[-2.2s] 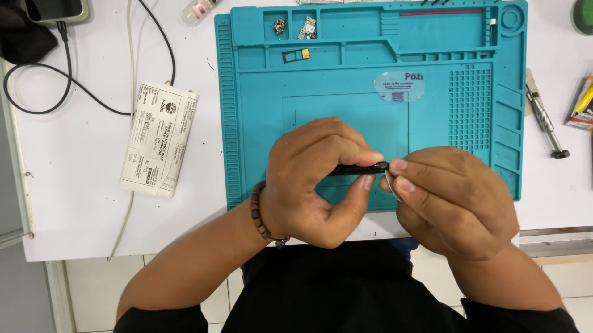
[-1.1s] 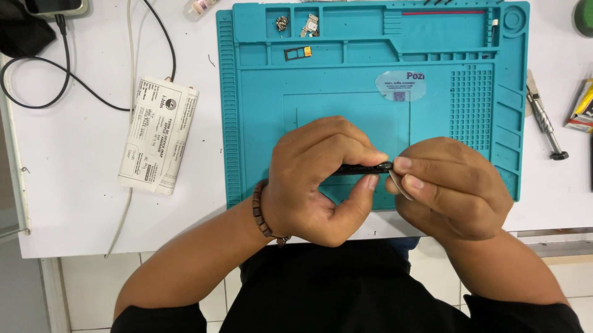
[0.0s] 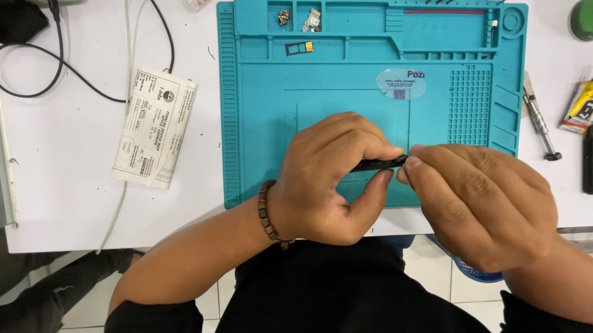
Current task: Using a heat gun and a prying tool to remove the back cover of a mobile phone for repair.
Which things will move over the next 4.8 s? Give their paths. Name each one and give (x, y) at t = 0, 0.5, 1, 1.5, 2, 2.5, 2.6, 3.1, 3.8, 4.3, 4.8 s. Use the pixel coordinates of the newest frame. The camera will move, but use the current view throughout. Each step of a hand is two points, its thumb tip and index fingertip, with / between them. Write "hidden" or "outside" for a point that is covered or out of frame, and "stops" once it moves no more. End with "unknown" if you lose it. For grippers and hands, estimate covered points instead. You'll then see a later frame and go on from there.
black mobile phone: (373, 165) (373, 162) (372, 150) (373, 139) (370, 142) (371, 146) (370, 143) (366, 140) (352, 135) stops
thin clear plastic pry pick: (407, 176) (403, 172) (409, 166) (412, 150) (415, 155) (406, 156) (405, 153) (395, 151) (372, 149) (364, 151) (365, 144)
left hand: (384, 168)/(396, 158) (385, 165)/(395, 156) (390, 157)/(396, 146) (388, 147)/(393, 130) (385, 154)/(386, 135) (388, 151)/(395, 131) (387, 150)/(394, 130) (388, 149)/(393, 128) (374, 142)/(388, 123) (369, 143)/(388, 127) (373, 140)/(389, 120)
right hand: (411, 171)/(414, 165) (409, 164)/(410, 163) (412, 161)/(417, 146) (418, 142)/(415, 130) (435, 134)/(410, 135) (418, 140)/(405, 135) (416, 140)/(402, 134) (407, 136)/(391, 128) (385, 137)/(371, 132) (373, 144)/(367, 135) (377, 126)/(368, 125)

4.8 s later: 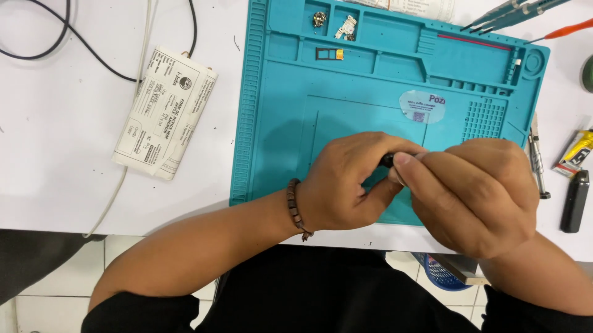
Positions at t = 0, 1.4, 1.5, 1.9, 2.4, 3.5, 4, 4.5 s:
black mobile phone: (387, 161) (412, 174) (411, 173) (408, 170) (398, 165) (423, 141) (418, 138) (415, 124)
thin clear plastic pry pick: (399, 177) (442, 191) (441, 189) (437, 186) (417, 185) (440, 140) (439, 136) (435, 115)
left hand: (408, 174)/(423, 154) (430, 186)/(436, 163) (429, 186)/(435, 161) (422, 180)/(435, 159) (411, 172)/(423, 158) (426, 150)/(413, 146) (416, 140)/(403, 136) (412, 126)/(401, 123)
right hand: (414, 162)/(405, 159) (437, 174)/(438, 170) (437, 174)/(435, 169) (432, 172)/(435, 163) (423, 168)/(420, 164) (431, 141)/(443, 139) (431, 136)/(441, 131) (435, 116)/(440, 115)

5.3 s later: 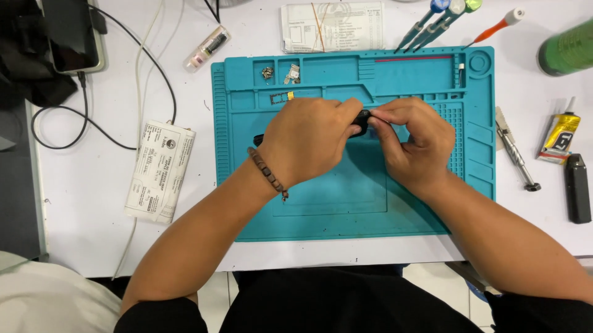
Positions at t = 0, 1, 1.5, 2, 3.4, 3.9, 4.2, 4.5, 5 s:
black mobile phone: (359, 123) (364, 126) (367, 134) (377, 133) (378, 137) (380, 138) (371, 133) (362, 127) (313, 128)
thin clear plastic pry pick: (372, 116) (378, 117) (381, 120) (385, 123) (392, 122) (392, 128) (385, 130) (378, 124) (369, 124)
left hand: (355, 126)/(346, 127) (362, 128)/(354, 127) (370, 135)/(364, 132) (379, 138)/(361, 141) (377, 145)/(369, 135) (378, 142)/(367, 139) (364, 133)/(346, 141) (353, 126)/(350, 128) (349, 125)/(353, 121)
right hand: (373, 115)/(376, 115) (378, 114)/(381, 112) (386, 117)/(383, 120) (402, 122)/(392, 121) (404, 120)/(402, 118) (405, 120)/(400, 122) (394, 122)/(388, 125) (382, 118)/(382, 119) (375, 121)/(374, 122)

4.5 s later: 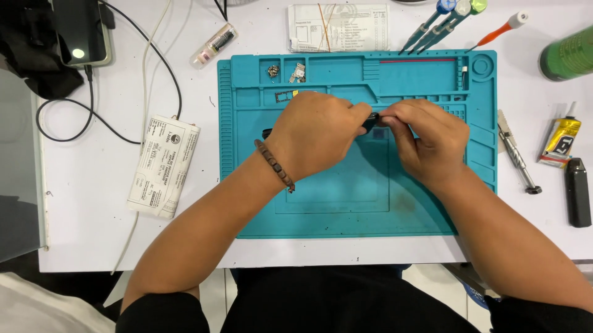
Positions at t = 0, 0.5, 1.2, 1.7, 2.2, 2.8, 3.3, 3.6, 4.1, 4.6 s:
black mobile phone: (365, 123) (317, 123) (314, 123) (335, 122) (325, 123) (322, 125) (313, 127) (312, 126) (308, 126) (289, 129)
thin clear plastic pry pick: (381, 120) (372, 120) (370, 121) (369, 121) (353, 123) (330, 123) (331, 131) (328, 127) (323, 129) (294, 133)
left hand: (356, 122)/(353, 124) (352, 120)/(356, 117) (349, 116)/(349, 126) (326, 129)/(326, 116) (319, 124)/(314, 121) (319, 122)/(307, 127) (304, 129)/(306, 116) (307, 128)/(310, 117) (306, 128)/(308, 121) (298, 129)/(298, 123)
right hand: (385, 114)/(385, 115) (378, 117)/(377, 119) (377, 122)/(370, 120) (374, 115)/(371, 114) (350, 111)/(353, 113) (331, 112)/(333, 115) (329, 118)/(332, 120) (324, 116)/(329, 119) (318, 117)/(325, 119) (291, 118)/(303, 126)

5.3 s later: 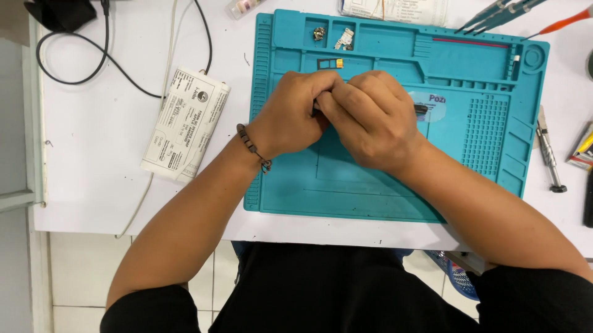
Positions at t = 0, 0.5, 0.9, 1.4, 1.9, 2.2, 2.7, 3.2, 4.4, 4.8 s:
black mobile phone: (371, 107) (371, 108) (375, 106) (430, 93) (468, 95) (457, 97) (452, 95) (470, 88) (414, 115) (404, 115)
thin clear plastic pry pick: (378, 110) (396, 114) (431, 105) hidden hidden hidden hidden hidden (425, 105) (438, 102)
left hand: (334, 100)/(330, 110) (350, 111)/(353, 107) (352, 111)/(354, 101) (404, 116)/(402, 101) (441, 133)/(484, 86) (428, 132)/(474, 95) (419, 120)/(463, 96) (446, 122)/(469, 83) (411, 116)/(407, 109) (403, 116)/(399, 112)
right hand: (313, 83)/(318, 94) (399, 99)/(404, 108) (439, 102)/(439, 99) (453, 126)/(464, 60) (415, 134)/(477, 53) (406, 132)/(466, 60) (399, 129)/(462, 66) (411, 123)/(473, 62) (423, 113)/(431, 96) (440, 116)/(453, 109)

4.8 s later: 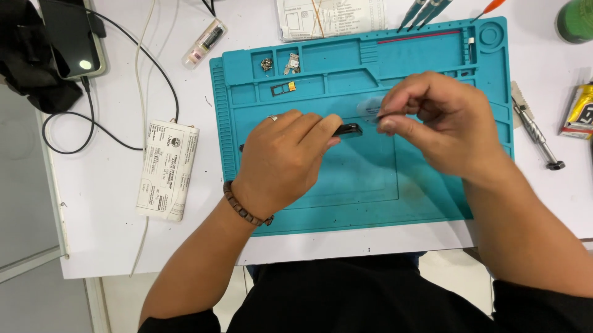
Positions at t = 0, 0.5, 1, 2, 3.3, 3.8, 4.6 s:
black mobile phone: (339, 130) (337, 130) (335, 132) (337, 141) (329, 142) (321, 146) (319, 144)
thin clear plastic pry pick: (372, 111) (365, 126) (362, 129) (353, 139) (346, 137) (349, 144) (352, 139)
left hand: (339, 132)/(334, 128) (333, 132)/(334, 129) (332, 133)/(335, 129) (340, 141)/(330, 139) (325, 151)/(307, 148) (301, 153)/(299, 144) (301, 152)/(301, 136)
right hand: (379, 124)/(388, 115) (369, 129)/(375, 124) (364, 131)/(374, 130) (359, 138)/(366, 144) (354, 134)/(357, 142) (354, 139)/(356, 145) (356, 135)/(358, 139)

